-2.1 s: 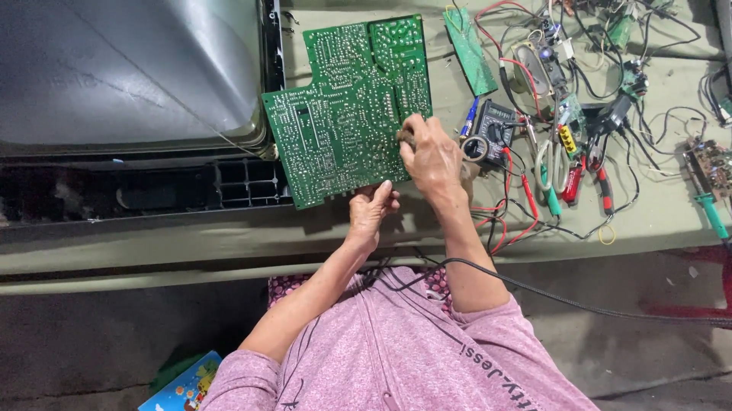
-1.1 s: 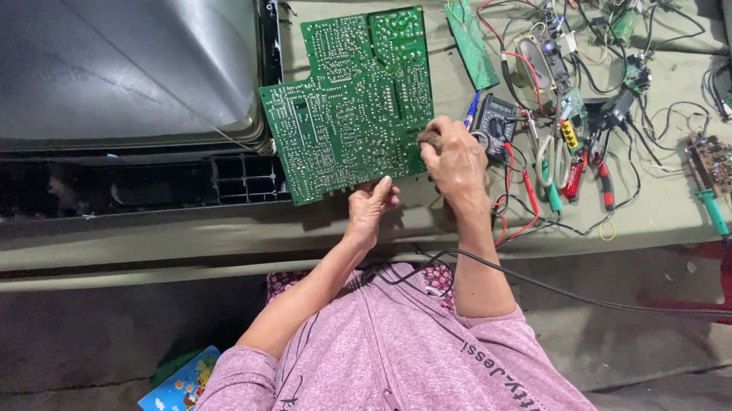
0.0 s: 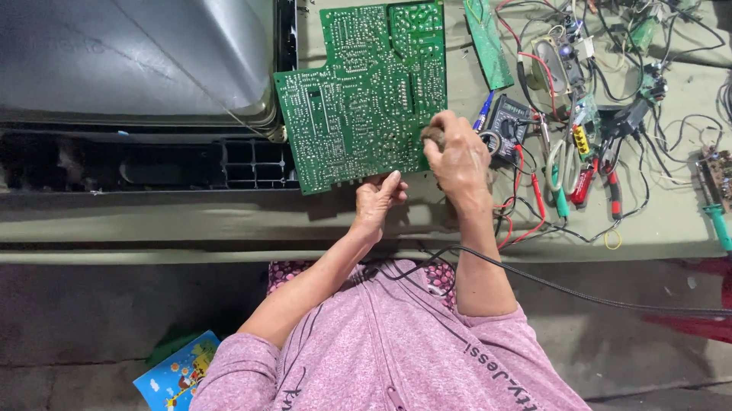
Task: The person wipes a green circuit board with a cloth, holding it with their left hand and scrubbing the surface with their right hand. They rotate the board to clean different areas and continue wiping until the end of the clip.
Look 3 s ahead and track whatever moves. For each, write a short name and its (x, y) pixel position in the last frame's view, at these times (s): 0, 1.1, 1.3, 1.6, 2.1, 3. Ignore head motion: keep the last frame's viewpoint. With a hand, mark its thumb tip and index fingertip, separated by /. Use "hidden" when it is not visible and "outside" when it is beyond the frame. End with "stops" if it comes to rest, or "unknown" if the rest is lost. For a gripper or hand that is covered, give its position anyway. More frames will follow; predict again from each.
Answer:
brown cloth: (435, 137) (452, 139) (447, 140) (447, 140) (450, 146) (465, 151)
right hand: (429, 141)/(433, 129) (448, 142)/(453, 134) (445, 143)/(452, 135) (445, 146)/(451, 137) (445, 149)/(452, 139) (464, 143)/(468, 135)

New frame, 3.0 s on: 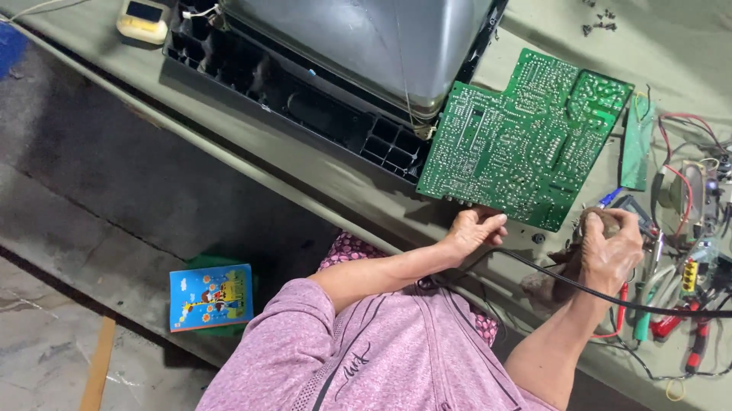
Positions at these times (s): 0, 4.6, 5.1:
brown cloth: (592, 226) (584, 208) (575, 204)
right hand: (596, 218)/(602, 213) (577, 206)/(589, 197) (570, 203)/(578, 196)

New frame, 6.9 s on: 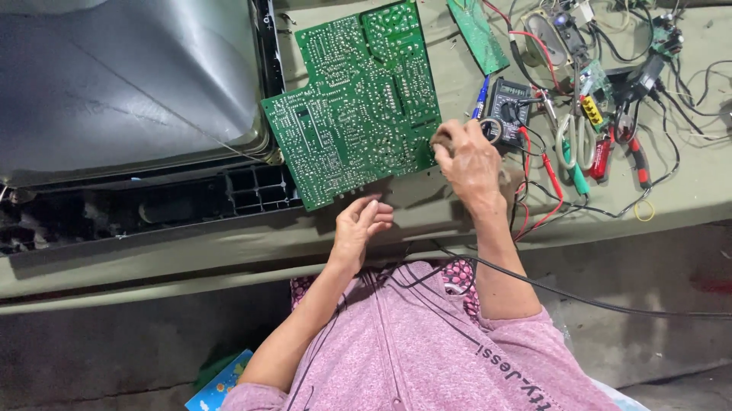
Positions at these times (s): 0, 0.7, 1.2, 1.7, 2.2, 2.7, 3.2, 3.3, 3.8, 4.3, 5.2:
brown cloth: (443, 143) (436, 132) (418, 126) (427, 147) (423, 153) (424, 163) (438, 168) (454, 156) (456, 138) (438, 146) (461, 154)
left hand: (375, 203)/(381, 198) (381, 184)/(389, 186) stops
right hand: (442, 145)/(444, 137) (434, 138)/(434, 128) (413, 132)/(414, 121) (424, 151)/(426, 140) (421, 162)/(422, 152) (423, 169)/(425, 157) (432, 174)/(435, 161) (445, 162)/(451, 148) (449, 142)/(454, 134) (439, 147)/(442, 140) (455, 157)/(461, 149)

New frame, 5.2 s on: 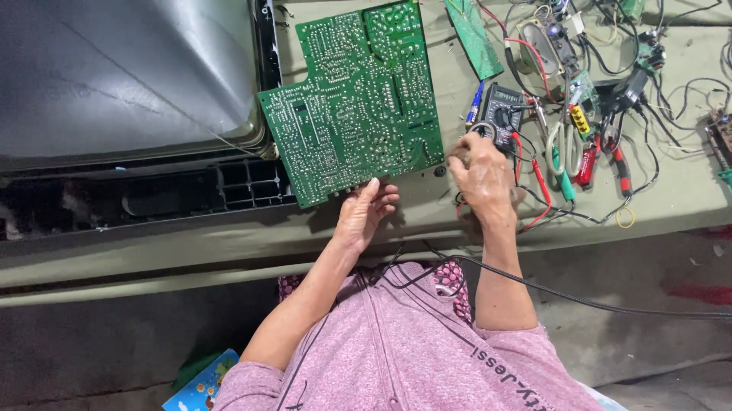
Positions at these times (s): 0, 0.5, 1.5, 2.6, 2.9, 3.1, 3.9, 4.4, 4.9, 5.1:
brown cloth: (459, 155) (454, 140) (443, 67) (495, 65) (495, 61) (496, 58) (460, 120) (426, 194) (321, 217) (310, 239)
left hand: (376, 181)/(386, 184) (376, 182)/(385, 185) (371, 180)/(382, 185) (371, 178)/(377, 183) (370, 178)/(377, 183) (370, 178)/(377, 183) (370, 187)/(382, 192) (375, 220)/(366, 189) (322, 217)/(314, 184) (298, 225)/(294, 197)
right hand: (453, 159)/(459, 150) (449, 140)/(455, 134) (438, 68)/(443, 60) (423, 23)/(428, 17) (420, 23)/(427, 15) (417, 16)/(424, 7) (428, 40)/(434, 33) (409, 152)/(409, 133) (339, 212)/(316, 194) (359, 214)/(323, 190)

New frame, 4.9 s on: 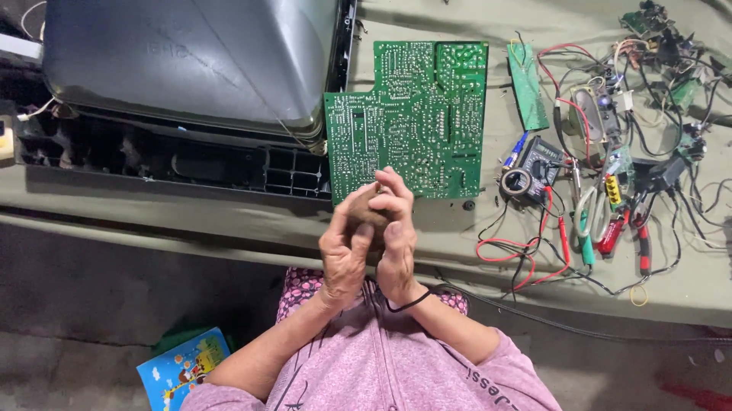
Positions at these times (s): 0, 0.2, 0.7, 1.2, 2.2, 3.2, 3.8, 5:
brown cloth: (367, 219) (352, 236) (238, 188) (264, 161) (261, 150) (267, 155) (295, 156) (293, 167)
left hand: (368, 219)/(367, 188) (346, 221)/(348, 195) (323, 160)/(318, 143) (356, 148)/(355, 143) (353, 146)/(354, 141) (360, 149)/(362, 146) (381, 156)/(383, 159) (385, 176)/(384, 175)
right hand: (389, 218)/(368, 197) (409, 224)/(377, 195) (493, 183)/(493, 169) (491, 182)/(486, 169) (490, 183)/(481, 172) (498, 185)/(480, 172) stops

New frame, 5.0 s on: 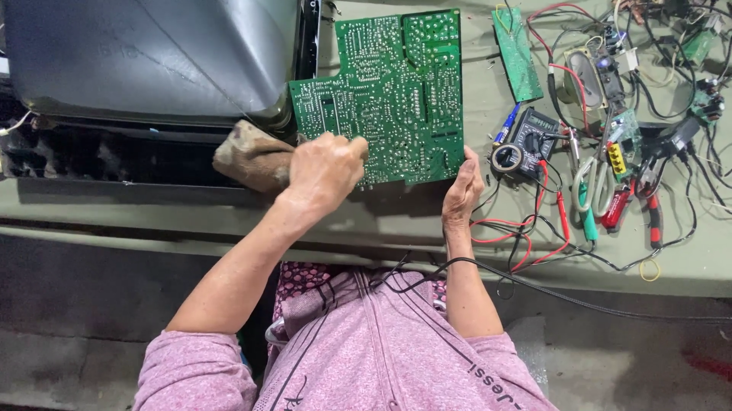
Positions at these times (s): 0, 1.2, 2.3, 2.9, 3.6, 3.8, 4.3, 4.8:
brown cloth: (256, 159) (253, 153) (212, 172) (225, 202) (209, 216) (224, 224) (215, 229) (215, 233)
left hand: (354, 161)/(353, 159) (354, 147)/(351, 144) (313, 152)/(313, 150) (317, 184)/(315, 181) (301, 190)/(301, 189) (313, 204)/(312, 202) (305, 207)/(306, 206) (304, 207)/(306, 205)

